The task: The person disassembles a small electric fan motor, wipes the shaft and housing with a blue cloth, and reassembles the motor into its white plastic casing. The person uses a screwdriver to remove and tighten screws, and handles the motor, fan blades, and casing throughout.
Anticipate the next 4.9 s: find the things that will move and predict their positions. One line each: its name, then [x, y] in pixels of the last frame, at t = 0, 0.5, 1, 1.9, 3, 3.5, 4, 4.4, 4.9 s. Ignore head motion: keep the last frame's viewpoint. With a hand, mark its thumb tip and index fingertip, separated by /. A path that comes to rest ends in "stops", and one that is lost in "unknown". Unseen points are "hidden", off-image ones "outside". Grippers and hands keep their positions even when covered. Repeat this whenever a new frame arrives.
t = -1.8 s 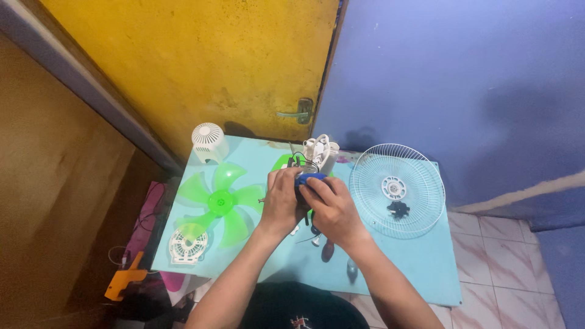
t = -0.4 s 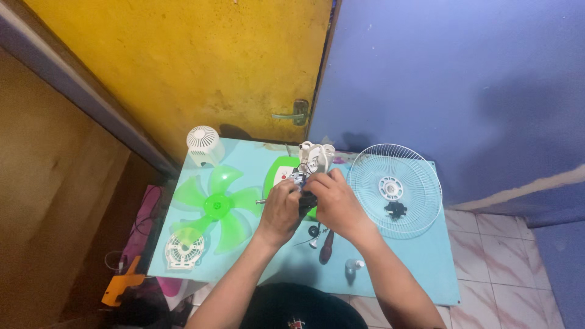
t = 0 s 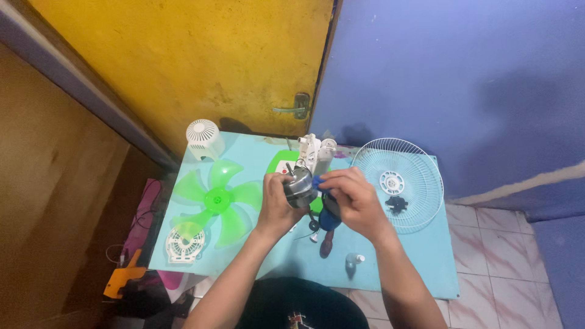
silver metal fan motor: [300, 187] [290, 192] [286, 187] [292, 181] [297, 183] stops
blue cloth: [327, 207] [345, 212] [309, 202] [323, 211] [335, 208] [348, 220] stops
left hand: [306, 202]/[289, 177] [283, 190]/[286, 183] [266, 178]/[289, 177] [282, 179]/[288, 176] [302, 186]/[304, 183] [293, 183]/[298, 183] [292, 183]/[297, 181] [292, 182]/[296, 179] [299, 186]/[302, 181]
right hand: [336, 193]/[325, 188] [345, 203]/[345, 190] [304, 211]/[301, 198] [325, 208]/[318, 198] [336, 202]/[336, 189] [350, 201]/[353, 195] [340, 198]/[341, 194] [340, 202]/[341, 188] [344, 200]/[346, 193]

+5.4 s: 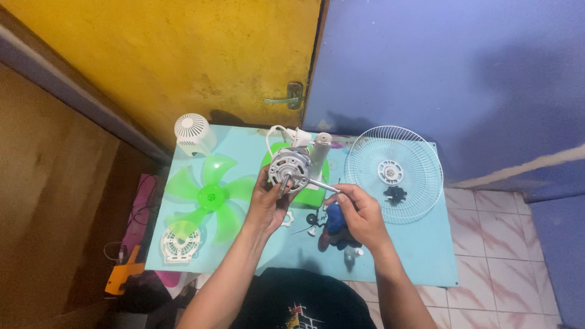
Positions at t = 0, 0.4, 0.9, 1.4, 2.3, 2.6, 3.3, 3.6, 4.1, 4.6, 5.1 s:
silver metal fan motor: [290, 171] [292, 172] [290, 176] [285, 180] [286, 184] [285, 187] [291, 199] [293, 201] [294, 202] [294, 202] [290, 173]
blue cloth: [337, 224] [337, 224] [337, 224] [337, 224] [337, 192] [327, 175] [325, 163] [330, 160] [329, 161] stops
white plastic motor bracket: [300, 139] [300, 139] [300, 139] [300, 139] [300, 139] [301, 145] [310, 147] [310, 149] [310, 149] [311, 150] [299, 135]
left hand: [287, 182]/[280, 164] [287, 186]/[281, 165] [282, 189]/[276, 170] [277, 192]/[272, 178] [286, 202]/[272, 174] [286, 207]/[274, 174] [285, 220]/[294, 186] [286, 222]/[296, 188] [289, 223]/[297, 190] [289, 223]/[296, 188] [291, 184]/[279, 163]
right hand: [339, 197]/[332, 191] [338, 199]/[333, 196] [331, 202]/[329, 201] [326, 207]/[325, 208] [334, 163]/[330, 148] [311, 151]/[301, 123] [322, 160]/[324, 139] [323, 162]/[326, 141] [323, 161]/[325, 142] [323, 160]/[325, 140] [308, 145]/[313, 124]

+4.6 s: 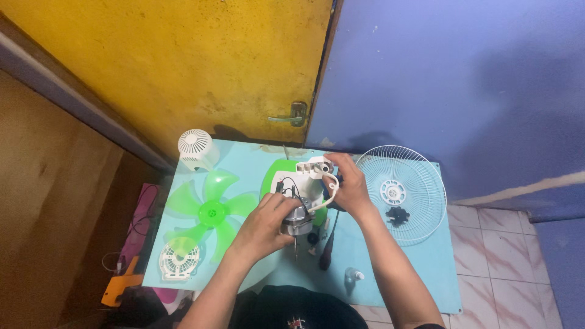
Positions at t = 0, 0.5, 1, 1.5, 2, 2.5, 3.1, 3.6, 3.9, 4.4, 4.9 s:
silver metal fan motor: [296, 218] [292, 188] [291, 186] [287, 187] [287, 201] [277, 203] [280, 203] [282, 179] [280, 178] [285, 183] [292, 183]
blue cloth: [335, 194] [332, 185] [330, 185] [329, 184] [325, 190] [326, 191] [325, 190] [334, 172] [332, 163] stops
white plastic motor bracket: [314, 168] [303, 151] [300, 150] [302, 151] [310, 163] [308, 165] [308, 158] [300, 139] [295, 139] stops
left hand: [291, 239]/[299, 204] [293, 200]/[281, 177] [289, 192]/[280, 175] [290, 196]/[270, 176] [286, 221]/[281, 190] [280, 221]/[271, 190] [282, 221]/[271, 189] [285, 188]/[274, 161] [272, 159]/[278, 158] [283, 156]/[293, 158] [288, 156]/[299, 161]
right hand: [325, 175]/[328, 156] [311, 159]/[316, 139] [309, 159]/[312, 139] [310, 158]/[313, 140] [323, 171]/[324, 151] [321, 172]/[323, 153] [317, 167]/[324, 148] [310, 134]/[314, 130] [304, 132]/[309, 131] [306, 134]/[303, 133] [310, 140]/[302, 130]

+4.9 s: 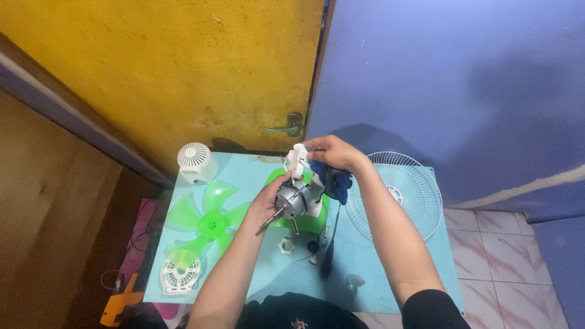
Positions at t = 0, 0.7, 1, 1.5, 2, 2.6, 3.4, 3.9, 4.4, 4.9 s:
silver metal fan motor: [292, 199] [288, 202] [288, 209] [292, 211] [291, 212] [292, 214] [293, 214] [293, 214] [293, 218] [291, 218]
blue cloth: [334, 182] [336, 195] [334, 202] [329, 203] [327, 203] stops
white plastic motor bracket: [296, 160] [300, 163] [308, 167] [309, 177] [307, 177] [308, 178] [311, 175] [312, 173] [310, 180] [309, 183]
left hand: [288, 173]/[299, 177] [290, 177]/[294, 180] [290, 185]/[296, 178] [297, 191]/[298, 171] [295, 190]/[296, 173] [297, 193]/[297, 173] [296, 191]/[297, 173] [296, 190]/[297, 173] [299, 198]/[297, 177] [296, 200]/[295, 177]
right hand: [309, 157]/[301, 147] [313, 166]/[309, 150] [321, 178]/[321, 156] [323, 183]/[324, 165] [321, 187]/[321, 166] [322, 186]/[323, 168] [320, 184]/[323, 165] [322, 181]/[325, 160] [324, 185]/[323, 168] [322, 186]/[321, 172]

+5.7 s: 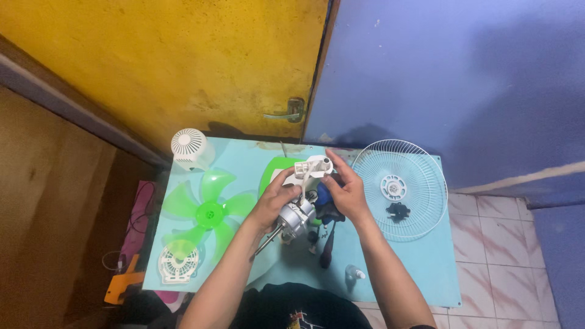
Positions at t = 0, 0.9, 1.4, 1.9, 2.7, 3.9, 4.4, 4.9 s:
silver metal fan motor: [294, 215] [291, 213] [290, 218] [288, 222] [287, 220] [285, 219] [280, 217] [280, 218]
blue cloth: [328, 202] [329, 202] [328, 199] [333, 191] [327, 200] [327, 202] [327, 202] [331, 196]
white plastic motor bracket: [312, 170] [312, 177] [308, 179] [308, 180] [312, 174] [310, 178] [308, 181] [303, 185]
left hand: [298, 189]/[301, 169] [284, 179]/[295, 168] [284, 186]/[297, 171] [287, 190]/[296, 168] [288, 190]/[297, 171] [280, 184]/[296, 170] [269, 183]/[287, 181] [260, 194]/[277, 190]
right hand: [323, 178]/[328, 153] [324, 179]/[326, 167] [327, 183]/[326, 175] [327, 186]/[325, 180] [325, 179]/[332, 166] [324, 180]/[330, 167] stops

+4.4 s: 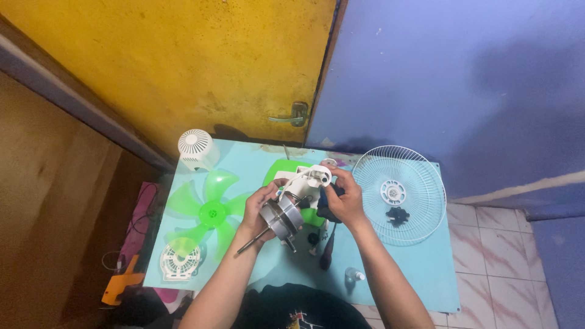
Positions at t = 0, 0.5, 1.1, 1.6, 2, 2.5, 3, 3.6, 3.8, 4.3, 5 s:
silver metal fan motor: [282, 217] [282, 217] [289, 214] [289, 206] [284, 206] [284, 202] [281, 202] [278, 206] [279, 210] [283, 208] [282, 204]
blue cloth: [327, 203] [331, 197] [341, 226] [320, 238] [353, 236] [305, 240] [320, 247] [313, 248] [308, 241] [304, 240] [311, 244]
left hand: [271, 182]/[289, 181] [263, 193]/[279, 190] [278, 196]/[282, 195] [300, 207]/[283, 188] [289, 202]/[277, 187] [280, 186]/[280, 182] [274, 182]/[281, 183] [272, 186]/[279, 187] [275, 191]/[284, 193] [279, 189]/[287, 189] [277, 187]/[283, 186]
right hand: [324, 182]/[329, 170] [325, 181]/[327, 171] [350, 215]/[349, 201] [323, 240]/[327, 218] [358, 225]/[366, 210] [310, 241]/[307, 229] [328, 241]/[321, 234] [318, 237]/[309, 230] [312, 237]/[306, 228] [306, 234]/[300, 226] [319, 239]/[310, 232]

